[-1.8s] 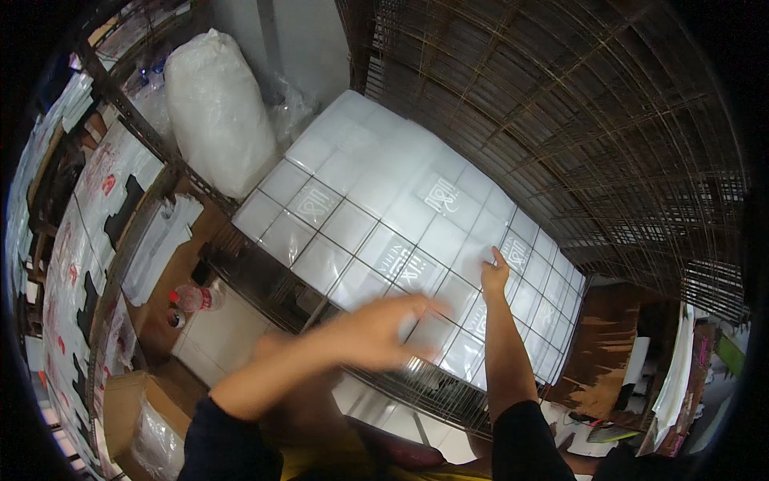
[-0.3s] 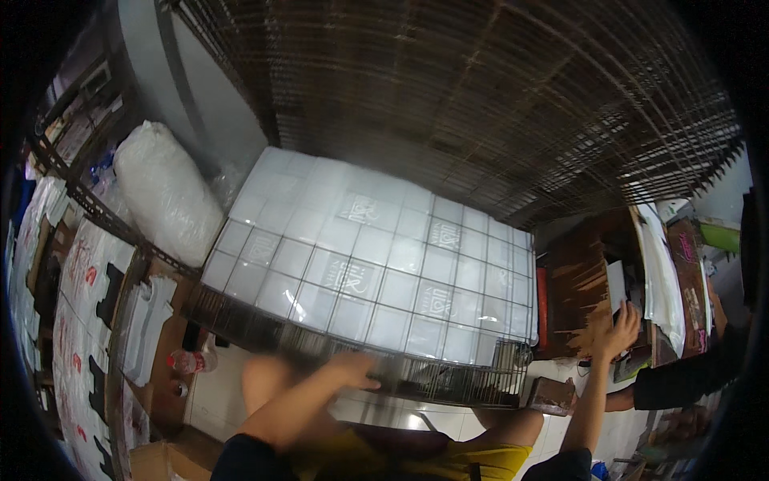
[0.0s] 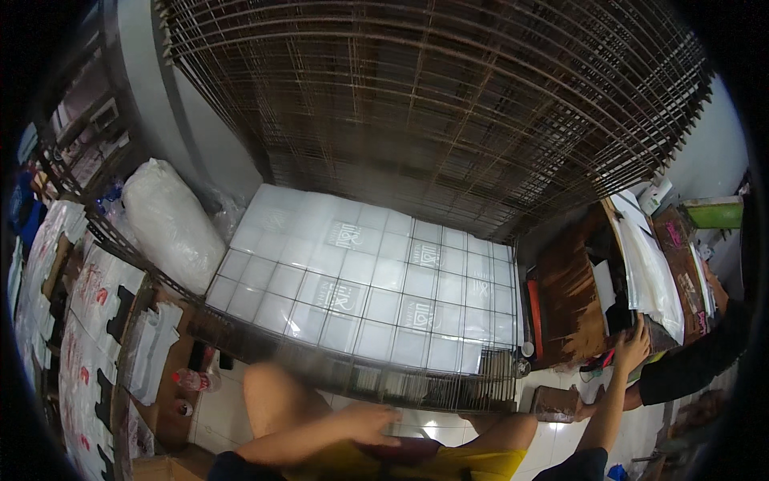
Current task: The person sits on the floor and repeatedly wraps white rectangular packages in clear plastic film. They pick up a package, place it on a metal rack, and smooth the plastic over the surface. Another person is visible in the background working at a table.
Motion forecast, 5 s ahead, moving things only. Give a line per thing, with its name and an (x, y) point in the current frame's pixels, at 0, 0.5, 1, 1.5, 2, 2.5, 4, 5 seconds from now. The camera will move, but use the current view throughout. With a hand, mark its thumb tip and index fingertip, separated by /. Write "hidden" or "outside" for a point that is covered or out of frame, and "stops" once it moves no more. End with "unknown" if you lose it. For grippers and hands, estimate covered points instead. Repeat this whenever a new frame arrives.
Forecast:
left hand: (398, 445)/(398, 418) (393, 438)/(379, 426) (389, 445)/(383, 429) (395, 440)/(398, 428) (401, 442)/(404, 432) (405, 440)/(409, 432) (388, 442)/(397, 434) (404, 438)/(401, 423)
right hand: (628, 332)/(644, 318) (621, 337)/(638, 320) (617, 340)/(638, 319) (619, 342)/(640, 319) (618, 339)/(642, 319) (617, 340)/(642, 318) (611, 337)/(638, 318) (661, 301)/(664, 296)

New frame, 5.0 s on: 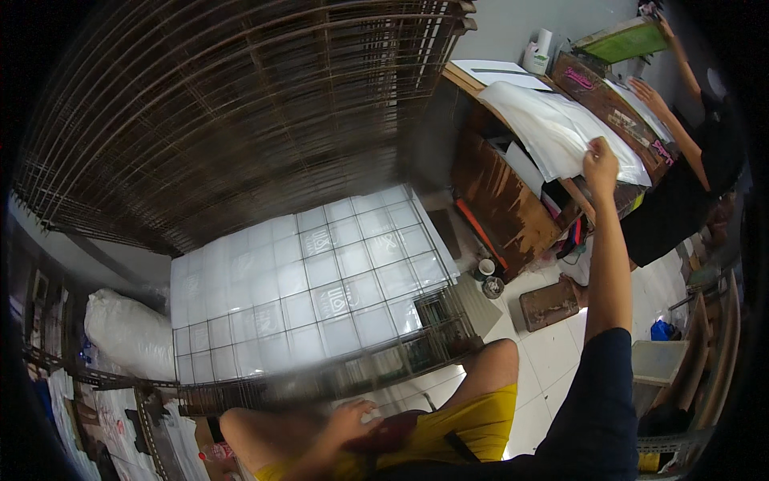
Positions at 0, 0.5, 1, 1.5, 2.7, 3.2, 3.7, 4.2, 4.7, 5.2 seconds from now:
translucent plastic bag with white logo: (555, 130) (604, 147) (486, 340) (347, 305) (319, 247) (319, 245) stops
left hand: (382, 420)/(374, 407) (434, 352)/(429, 331) (387, 345)/(403, 335) (262, 300)/(263, 293) (280, 296)/(277, 289) (279, 295)/(275, 290) (278, 293)/(271, 290) (275, 339)/(266, 337) (389, 419)/(374, 415) (377, 413)/(362, 414)
right hand: (591, 152)/(592, 144) (684, 99)/(685, 72) (635, 194)/(636, 162) (471, 207)/(456, 201) (400, 255)/(397, 246) (396, 253)/(395, 243) (394, 252)/(394, 242) (473, 238)/(471, 224) (548, 230)/(561, 210) (552, 223)/(566, 210)

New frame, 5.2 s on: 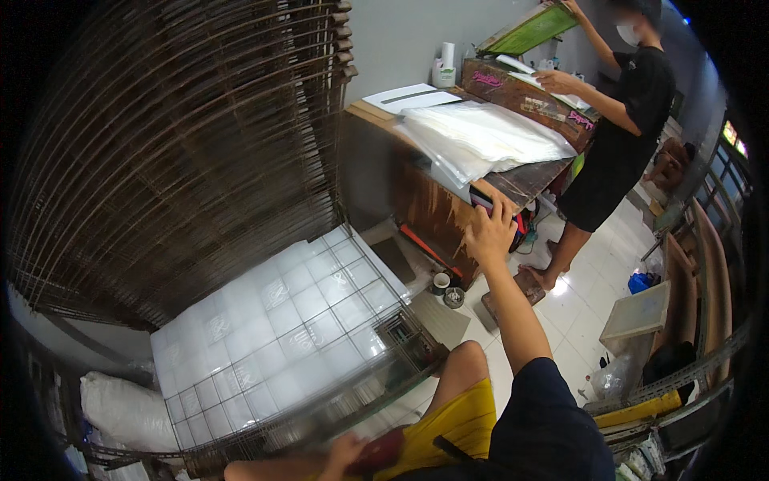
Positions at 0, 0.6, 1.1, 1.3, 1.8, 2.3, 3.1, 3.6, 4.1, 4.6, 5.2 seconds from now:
translucent plastic bag with white logo: hidden (473, 128) (461, 137) (460, 181) (377, 331) (202, 353) (224, 401) (217, 399) (217, 398) (212, 401) (204, 401)
left hand: (368, 440)/(354, 445) (361, 438)/(350, 441) (387, 268)/(402, 280) (386, 256)/(443, 262) (263, 360)/(272, 356) (122, 393)/(122, 390) (179, 451)/(174, 448) (176, 452)/(172, 450) (179, 452)/(175, 452) (177, 454)/(173, 454) (205, 460)/(198, 457)
right hand: (472, 224)/(482, 208) (483, 145)/(487, 131) (536, 139)/(525, 115) (576, 189)/(560, 148) (495, 262)/(458, 244) (204, 335)/(189, 323) (247, 411)/(243, 405) (239, 409)/(236, 402) (240, 408)/(237, 401) (241, 408)/(237, 402) (314, 344)/(311, 334)

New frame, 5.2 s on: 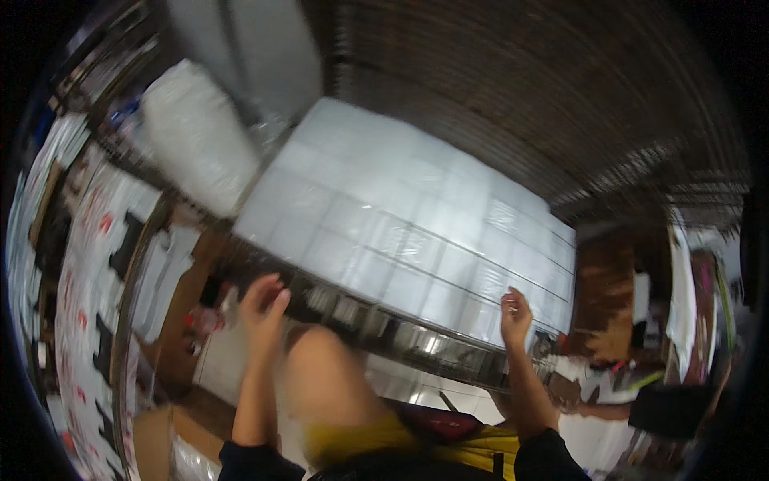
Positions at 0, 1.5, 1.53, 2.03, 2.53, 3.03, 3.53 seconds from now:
translucent plastic bag with white logo: hidden (689, 306) (689, 308) (720, 352) (664, 415) (548, 269) (404, 224)
left hand: (283, 296)/(274, 281) (430, 391)/(427, 378) (431, 392)/(427, 379) (555, 380)/(552, 355) (624, 331)/(608, 346) (432, 191)/(431, 188) (294, 240)/(292, 236)
right hand: (504, 298)/(509, 288) (681, 324)/(688, 322) (681, 325)/(687, 323) unknown

